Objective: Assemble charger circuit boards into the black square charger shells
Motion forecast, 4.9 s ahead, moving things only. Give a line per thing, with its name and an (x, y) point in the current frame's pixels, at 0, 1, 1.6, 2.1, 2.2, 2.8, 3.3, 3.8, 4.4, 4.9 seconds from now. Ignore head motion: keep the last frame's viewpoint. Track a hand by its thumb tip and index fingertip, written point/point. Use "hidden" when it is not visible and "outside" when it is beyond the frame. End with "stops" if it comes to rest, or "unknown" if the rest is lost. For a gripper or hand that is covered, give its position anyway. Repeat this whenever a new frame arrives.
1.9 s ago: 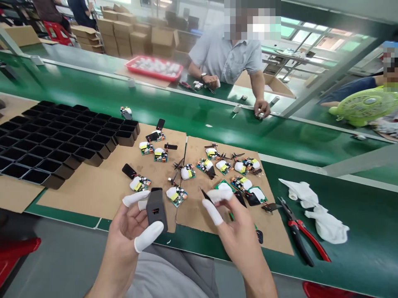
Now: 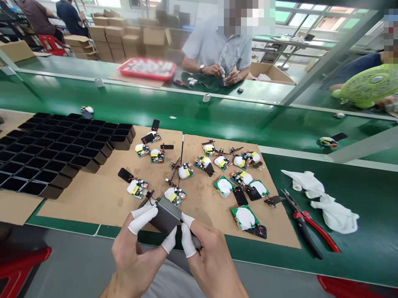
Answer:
black charger shell: (165, 216) hidden (192, 199) (197, 210) (197, 205) (196, 211) (197, 210) (196, 209) (195, 214) (198, 205)
black tweezers: (192, 235) (214, 194) stops
right hand: (183, 225)/(184, 247) (177, 187)/(175, 178) (202, 210)/(201, 197) (199, 223)/(197, 203) (199, 222)/(196, 205) (206, 218)/(204, 207) (206, 221)/(199, 217) (203, 219)/(198, 222) (201, 227)/(194, 226) (204, 217)/(196, 216)

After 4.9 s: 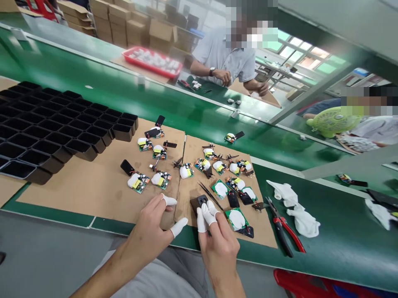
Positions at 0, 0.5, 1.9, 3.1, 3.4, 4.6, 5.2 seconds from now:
black charger shell: (199, 205) (200, 206) (204, 206) (205, 213) (212, 212) (223, 214) (204, 208)
left hand: (179, 216)/(177, 208) (179, 215)/(178, 212) (203, 204)/(203, 202) (207, 209)/(201, 206) (209, 209)/(204, 200) (221, 222)/(206, 198) (170, 212)/(166, 205)
right hand: (204, 217)/(197, 215) (203, 212)/(202, 206) (205, 217)/(203, 209) (209, 227)/(202, 217) (218, 235)/(209, 223) (228, 212)/(211, 204) (207, 220)/(207, 209)

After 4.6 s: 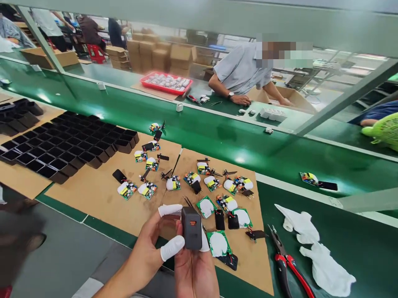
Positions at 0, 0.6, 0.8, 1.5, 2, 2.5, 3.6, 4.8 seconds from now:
black charger shell: (192, 228) (179, 221) (179, 220) (191, 228) (185, 203) (179, 218) (176, 221) (180, 218)
left hand: (181, 235)/(179, 209) (146, 218)/(146, 212) (146, 224)/(148, 216) (146, 227)/(148, 219) (146, 224)/(147, 218) (145, 225)/(147, 218) (144, 226)/(147, 221) (144, 226)/(145, 222)
right hand: (197, 227)/(185, 217) (180, 234)/(176, 221) (178, 233)/(174, 220) (198, 223)/(194, 215) (193, 204)/(183, 196) (180, 231)/(178, 220) (181, 238)/(174, 222) (177, 229)/(176, 222)

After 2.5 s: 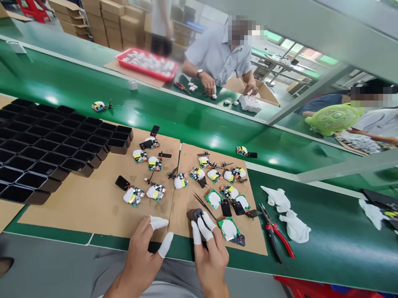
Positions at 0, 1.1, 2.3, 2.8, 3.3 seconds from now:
black charger shell: (195, 217) (195, 220) (195, 216) (221, 219) (199, 220)
right hand: (200, 229)/(199, 221) (201, 235)/(199, 226) (194, 227)/(195, 222) (233, 223)/(221, 212) (198, 232)/(200, 226)

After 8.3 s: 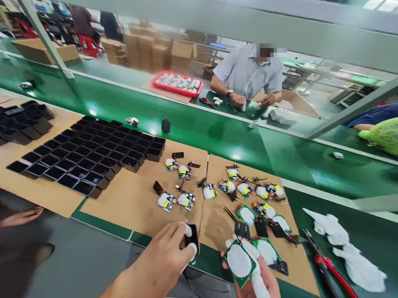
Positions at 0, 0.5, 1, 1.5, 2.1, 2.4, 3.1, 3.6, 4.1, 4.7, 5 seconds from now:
circuit board with black plug cover: (239, 258) (272, 274) (287, 287) (283, 291) (268, 289) (266, 288) (264, 285) (262, 292) (265, 297) outside outside
black charger shell: (192, 240) (212, 239) (239, 272) (239, 275) (235, 274) (235, 273) (231, 272) (235, 279) (232, 272) (235, 287) (234, 288)
left hand: (181, 248)/(187, 253) (217, 254)/(215, 222) (241, 277)/(254, 241) (243, 282)/(251, 240) (241, 285)/(248, 240) (239, 284)/(248, 241) (239, 290)/(245, 245) (236, 286)/(256, 256) (234, 284)/(235, 245) outside/(250, 257) outside/(251, 258)
right hand: (250, 263)/(236, 241) outside/(262, 253) outside/(272, 253) outside/(283, 264) outside/(273, 264) outside/(263, 265) outside/(265, 265) outside/(260, 267) unknown

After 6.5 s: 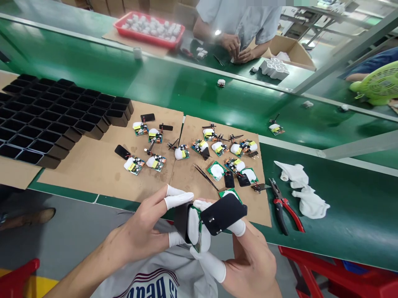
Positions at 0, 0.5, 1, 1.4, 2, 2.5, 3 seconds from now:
circuit board with black plug cover: (198, 227) (211, 242) (201, 235) (198, 232) (196, 230) (195, 225) (197, 284)
black charger shell: (182, 222) (188, 225) (182, 226) (182, 226) (182, 225) (186, 221) (184, 266)
left hand: (192, 233)/(198, 197) (190, 234)/(196, 198) (192, 237)/(201, 200) (190, 236)/(198, 199) (190, 233)/(200, 199) (190, 231)/(203, 197) (191, 261)/(203, 243)
right hand: (195, 241)/(202, 213) (202, 259)/(217, 216) (199, 251)/(211, 213) (195, 250)/(207, 210) (195, 241)/(201, 206) (191, 236)/(198, 198) (202, 295)/(192, 227)

